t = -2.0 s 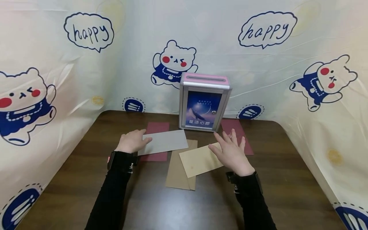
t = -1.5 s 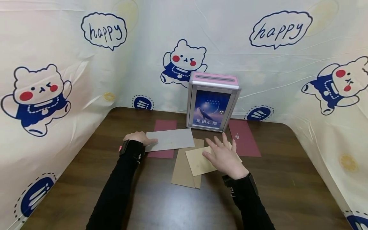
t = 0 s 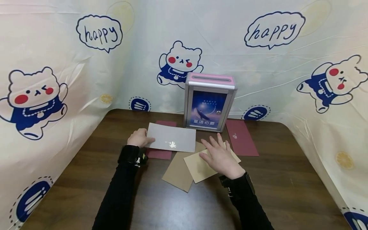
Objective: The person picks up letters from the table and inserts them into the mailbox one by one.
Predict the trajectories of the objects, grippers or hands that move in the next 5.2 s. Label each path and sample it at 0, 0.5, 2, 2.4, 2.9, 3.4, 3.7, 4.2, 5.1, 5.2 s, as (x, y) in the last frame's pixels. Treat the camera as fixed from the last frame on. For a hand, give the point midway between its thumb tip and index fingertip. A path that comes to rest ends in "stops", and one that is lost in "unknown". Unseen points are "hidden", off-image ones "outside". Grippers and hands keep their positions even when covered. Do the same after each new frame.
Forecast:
gray envelope: (171, 138) (172, 134) (193, 138) (200, 126) (205, 122) (205, 118) (201, 111) (209, 72) (214, 41) (213, 44)
left hand: (148, 140) (152, 135) (171, 124) (184, 125) (194, 126) (193, 122) (188, 115) (191, 78) (199, 46) (198, 49)
right hand: (200, 148) (196, 139) (201, 138) (210, 130) (215, 125) (214, 124) (214, 120) (223, 83) (224, 47) (224, 51)

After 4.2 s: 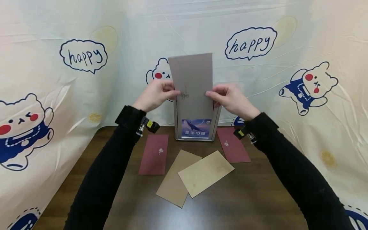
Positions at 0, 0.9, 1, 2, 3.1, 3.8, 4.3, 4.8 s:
gray envelope: (193, 87) (195, 56) (194, 59) (197, 78) (195, 89) hidden hidden hidden
left hand: (176, 93) (182, 61) (182, 64) (181, 72) (181, 88) (169, 87) (156, 111) (146, 130)
right hand: (206, 95) (206, 62) (206, 65) (208, 89) (207, 89) (210, 89) (215, 115) (212, 136)

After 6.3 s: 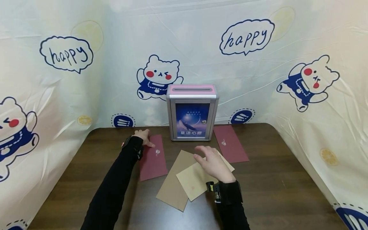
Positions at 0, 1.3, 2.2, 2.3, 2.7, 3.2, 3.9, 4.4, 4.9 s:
dark red envelope: (152, 157) (159, 155) (182, 156) (182, 153) (185, 147) (187, 143) (187, 141) (190, 141) (189, 130)
left hand: (149, 141) (149, 137) (172, 135) (170, 130) (173, 133) (177, 141) (178, 141) (180, 141) (179, 130)
right hand: (194, 153) (186, 155) (185, 154) (187, 152) (192, 146) (194, 143) (195, 142) (198, 144) (198, 133)

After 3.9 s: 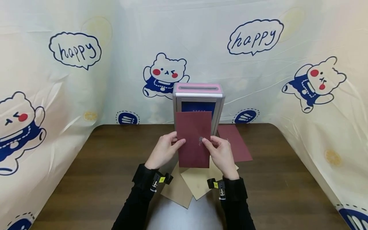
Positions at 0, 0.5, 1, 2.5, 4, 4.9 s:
dark red envelope: (194, 139) (196, 139) (196, 128) (197, 59) (196, 79) hidden
left hand: (184, 139) (187, 140) (186, 129) (182, 61) (181, 72) (182, 77)
right hand: (201, 140) (204, 143) (205, 132) (206, 63) (206, 74) (209, 77)

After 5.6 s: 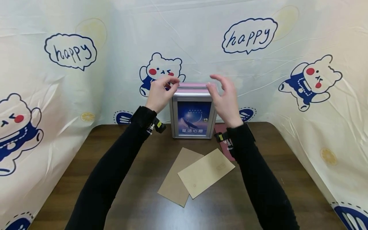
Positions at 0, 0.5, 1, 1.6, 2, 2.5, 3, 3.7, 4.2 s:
light tan envelope: (206, 172) (206, 172) (206, 172) (203, 172) (203, 172) (203, 171) (200, 166) (190, 164) (189, 154)
left hand: (178, 82) (171, 116) (174, 150) (180, 175) (182, 176) (182, 177) (179, 165) (171, 156) (169, 151)
right hand: (208, 79) (208, 123) (203, 135) (200, 136) (200, 136) (199, 138) (194, 149) (194, 159) (196, 150)

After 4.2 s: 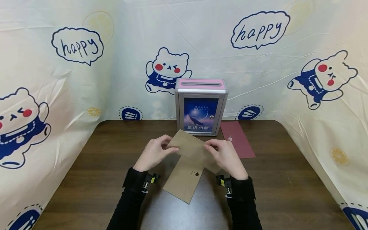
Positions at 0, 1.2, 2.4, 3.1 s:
light tan envelope: (197, 151) (192, 140) (196, 95) (202, 48)
left hand: (175, 148) (181, 149) (179, 98) (183, 53)
right hand: (203, 147) (204, 140) (206, 96) (212, 53)

